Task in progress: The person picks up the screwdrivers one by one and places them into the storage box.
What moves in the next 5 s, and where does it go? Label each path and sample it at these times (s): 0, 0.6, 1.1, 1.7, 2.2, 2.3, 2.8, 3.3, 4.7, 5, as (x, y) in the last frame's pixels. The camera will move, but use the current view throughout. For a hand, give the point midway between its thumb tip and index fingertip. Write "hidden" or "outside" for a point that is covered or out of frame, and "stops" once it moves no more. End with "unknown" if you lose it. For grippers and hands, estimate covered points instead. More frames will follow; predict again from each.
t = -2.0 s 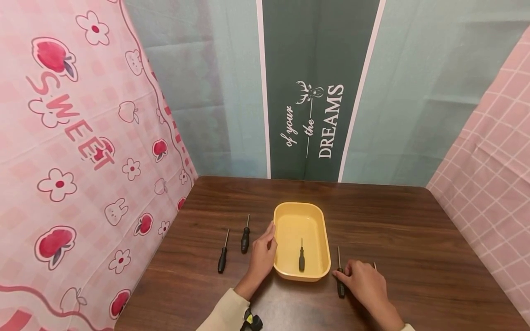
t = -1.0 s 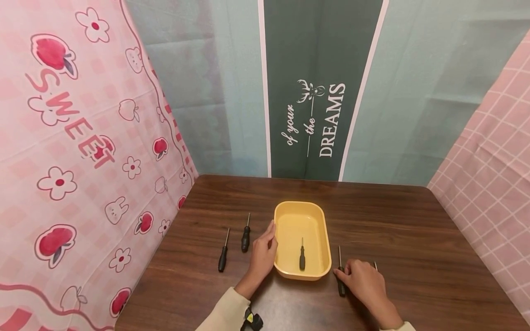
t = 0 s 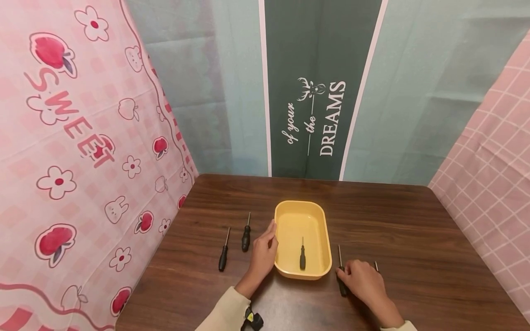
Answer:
long black-handled screwdriver: (341, 272) (342, 272) (341, 270) (342, 267) (342, 265) (341, 264) (340, 260) (338, 257) (330, 252) (327, 251)
right hand: (350, 279) (351, 278) (351, 274) (352, 272) (352, 269) (352, 269) (350, 265) (348, 262) (339, 258) (336, 258)

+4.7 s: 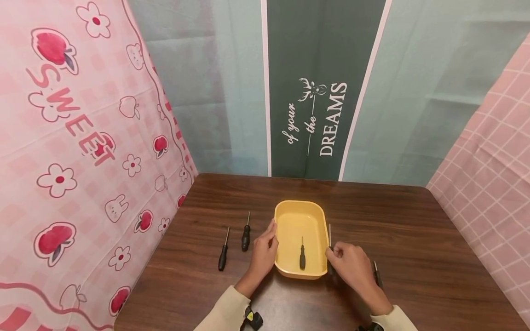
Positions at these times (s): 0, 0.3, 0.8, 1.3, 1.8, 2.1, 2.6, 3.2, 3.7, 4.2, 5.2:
long black-handled screwdriver: (330, 252) (328, 251) (325, 251) (323, 250) (320, 248) (318, 245) (315, 244) (311, 243) (307, 243) (303, 246) (297, 248)
right hand: (340, 258) (337, 257) (335, 258) (332, 257) (330, 254) (327, 252) (322, 251) (319, 249) (314, 251) (311, 252) (305, 255)

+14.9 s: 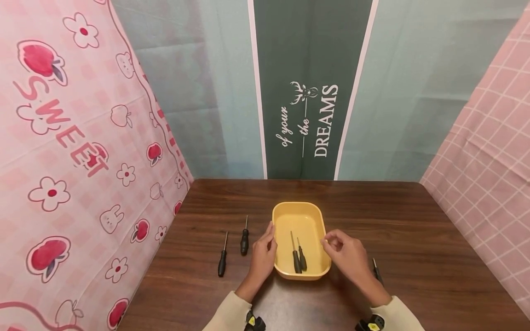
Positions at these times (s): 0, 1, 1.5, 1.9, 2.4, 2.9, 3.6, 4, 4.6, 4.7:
right hand: (331, 245) (336, 247) (339, 250) (341, 251) (344, 252) (349, 252) (357, 254) (359, 257) (366, 260) (367, 261)

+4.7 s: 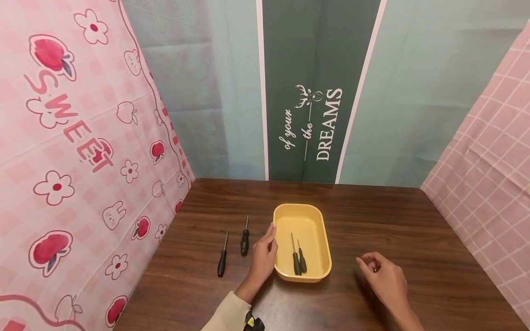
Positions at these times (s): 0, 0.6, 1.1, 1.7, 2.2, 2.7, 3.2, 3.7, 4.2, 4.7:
right hand: (368, 264) (372, 267) (375, 269) (375, 274) (379, 273) (385, 276) (388, 279) (386, 282) (384, 286) (385, 289)

